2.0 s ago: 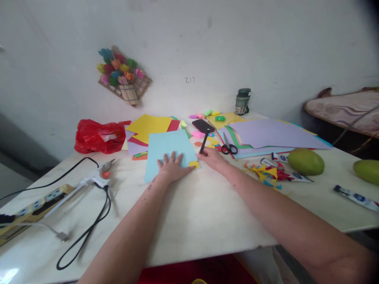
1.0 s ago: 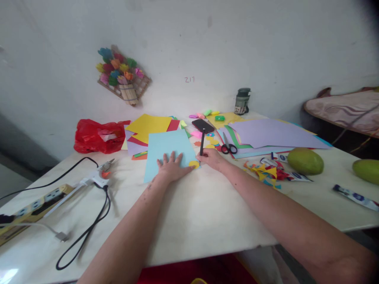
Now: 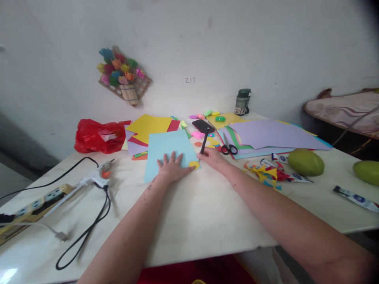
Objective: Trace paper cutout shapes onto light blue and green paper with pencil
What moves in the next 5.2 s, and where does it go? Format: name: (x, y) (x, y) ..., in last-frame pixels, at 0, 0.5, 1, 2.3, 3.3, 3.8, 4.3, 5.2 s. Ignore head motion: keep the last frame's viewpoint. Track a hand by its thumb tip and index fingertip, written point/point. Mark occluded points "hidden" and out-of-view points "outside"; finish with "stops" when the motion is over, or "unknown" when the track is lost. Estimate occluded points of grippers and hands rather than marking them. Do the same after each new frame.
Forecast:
right hand: (198, 155)/(199, 156) (197, 155)/(200, 156) (197, 155)/(199, 156) (195, 160)/(196, 160) (196, 159)/(197, 159) (196, 157)/(197, 158) (193, 163)/(194, 163) (193, 165)/(193, 163)

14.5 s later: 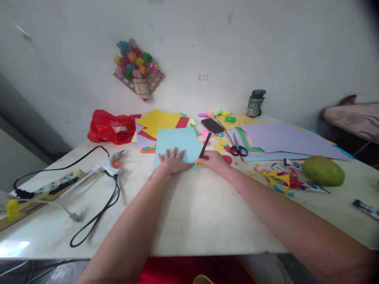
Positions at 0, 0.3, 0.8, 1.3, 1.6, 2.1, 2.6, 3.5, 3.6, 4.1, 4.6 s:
black pen: (204, 146) (204, 146) (209, 145) (218, 156) (224, 151) (220, 155) (211, 163) (208, 166) stops
yellow paper circle cutout: (201, 166) (201, 166) (201, 166) (201, 166) (203, 163) (202, 162) (201, 159) (191, 163) stops
right hand: (196, 160)/(198, 160) (197, 161)/(198, 160) (199, 157)/(200, 158) (208, 151)/(204, 149) (215, 145)/(211, 145) (213, 148)/(210, 146) (207, 159)/(201, 152) (204, 162)/(199, 157) stops

